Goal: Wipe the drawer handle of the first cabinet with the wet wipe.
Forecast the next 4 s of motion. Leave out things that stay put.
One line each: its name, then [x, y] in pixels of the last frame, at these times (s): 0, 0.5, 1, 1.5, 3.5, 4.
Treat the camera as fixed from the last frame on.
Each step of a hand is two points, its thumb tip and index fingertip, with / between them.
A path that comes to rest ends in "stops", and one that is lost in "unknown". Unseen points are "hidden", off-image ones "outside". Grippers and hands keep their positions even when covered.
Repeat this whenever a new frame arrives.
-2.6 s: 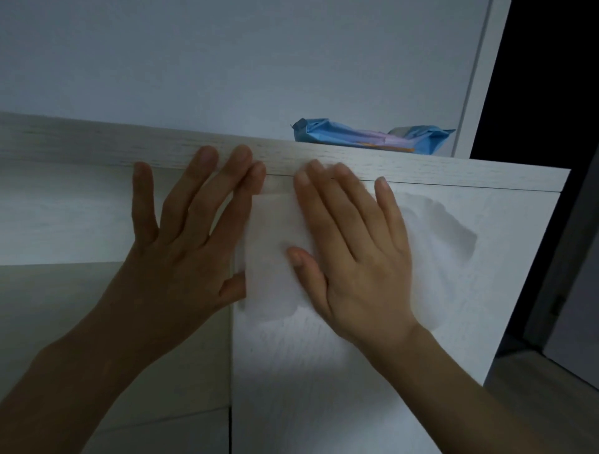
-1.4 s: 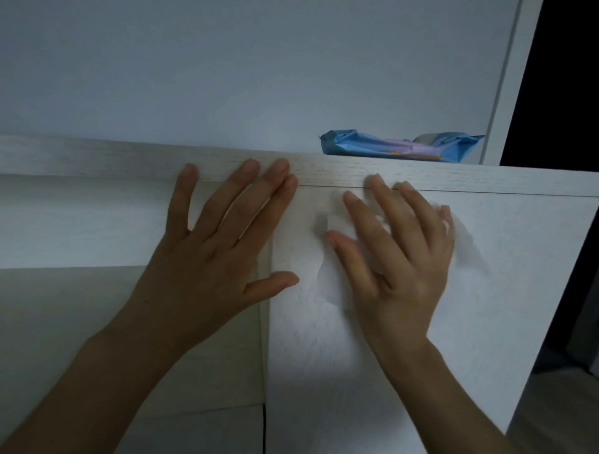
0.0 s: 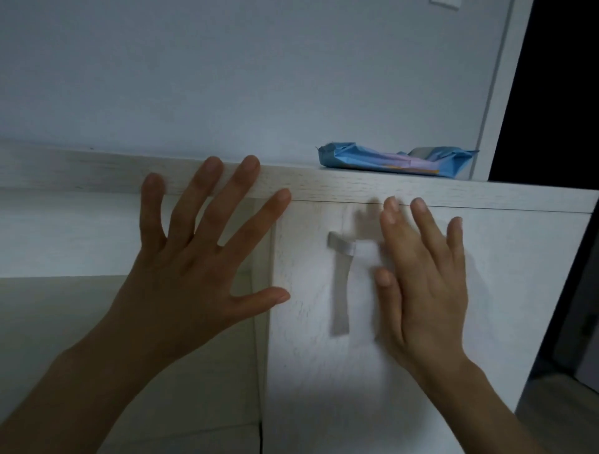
white wet wipe: [412, 290] [395, 279] [397, 285] [412, 286] [394, 284] [379, 267]
left hand: [287, 277]/[270, 180] [286, 273]/[270, 178] [283, 275]/[269, 180] [285, 276]/[271, 179] [281, 286]/[273, 192] [276, 279]/[265, 188]
right hand: [383, 258]/[388, 202] [326, 230]/[325, 196] [337, 207]/[379, 164] [372, 246]/[393, 179] [406, 233]/[412, 216] [360, 245]/[374, 211]

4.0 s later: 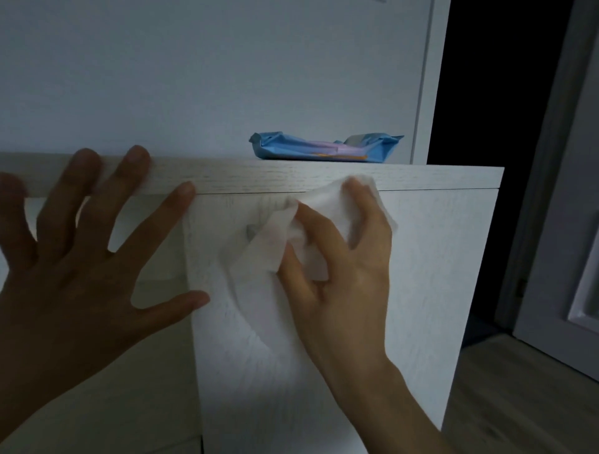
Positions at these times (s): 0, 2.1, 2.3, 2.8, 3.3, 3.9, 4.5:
white wet wipe: [299, 257] [364, 362] [359, 389] [319, 268] [302, 267] [269, 249] [280, 246]
left hand: [200, 281]/[176, 184] [310, 407]/[285, 299] [296, 379]/[304, 293] [275, 205]/[255, 214] [168, 205]/[141, 160] [157, 220]/[130, 149] [169, 222]/[134, 153]
right hand: [276, 237]/[293, 200] [388, 257]/[404, 261] [385, 266]/[393, 283] [363, 211]/[388, 233] [306, 238]/[305, 213] [271, 238]/[280, 210] [280, 233]/[295, 205]

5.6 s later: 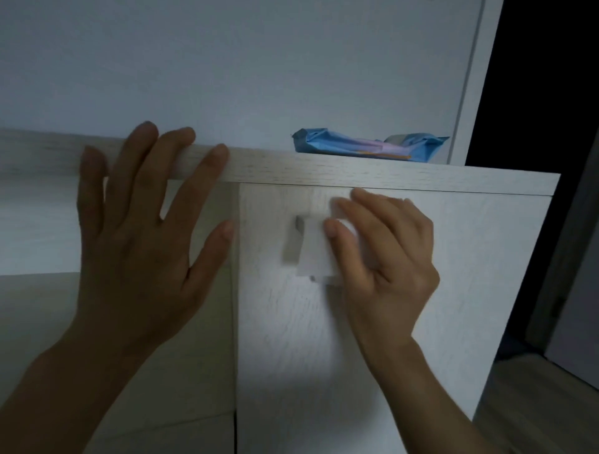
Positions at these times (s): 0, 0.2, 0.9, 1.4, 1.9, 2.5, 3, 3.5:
white wet wipe: [342, 249] [334, 254] [347, 250] [347, 250] [352, 242] [337, 232] [387, 249] hidden
right hand: [346, 217]/[355, 198] [337, 213]/[343, 193] [312, 217]/[320, 186] [310, 218]/[320, 185] [300, 217]/[306, 196] [309, 214]/[320, 177] [399, 241]/[406, 213] unknown

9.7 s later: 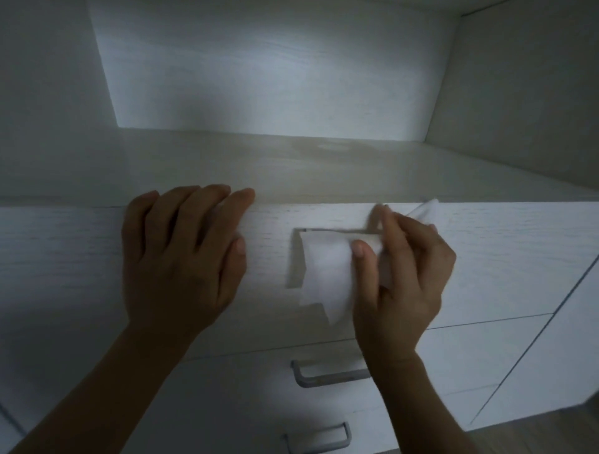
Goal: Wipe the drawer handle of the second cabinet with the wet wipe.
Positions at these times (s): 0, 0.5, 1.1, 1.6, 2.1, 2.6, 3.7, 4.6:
white wet wipe: [360, 264] [361, 251] [370, 250] [361, 248] [355, 247] [367, 249] [357, 254] [370, 249]
left hand: [226, 219]/[231, 181] [232, 226]/[230, 182] [222, 230]/[226, 180] [220, 236]/[219, 184] [220, 237]/[217, 186] [218, 235]/[217, 184] stops
right hand: [370, 234]/[383, 212] [325, 244]/[341, 219] [341, 247]/[353, 219] [294, 241]/[303, 213] [290, 237]/[299, 213] [320, 239]/[328, 221] [325, 237]/[333, 211] [311, 228]/[325, 236]

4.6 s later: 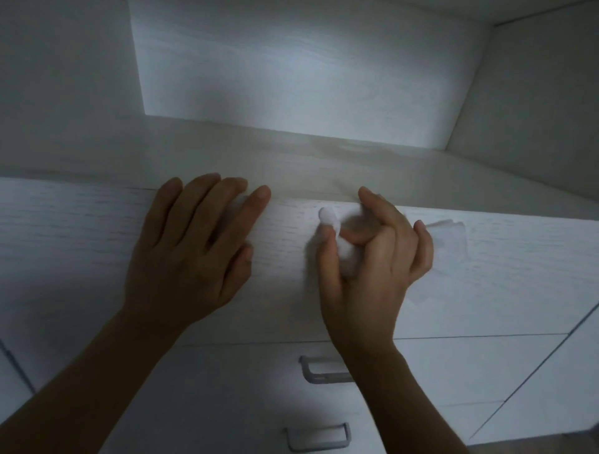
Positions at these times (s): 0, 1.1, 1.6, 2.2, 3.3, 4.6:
white wet wipe: [393, 251] [391, 250] [386, 253] [394, 245] [401, 236] [377, 237]
right hand: [335, 226]/[348, 234] [328, 218]/[341, 230] [347, 233]/[354, 224] [361, 234]/[359, 196] [335, 233]/[354, 193] [327, 210]/[377, 176]

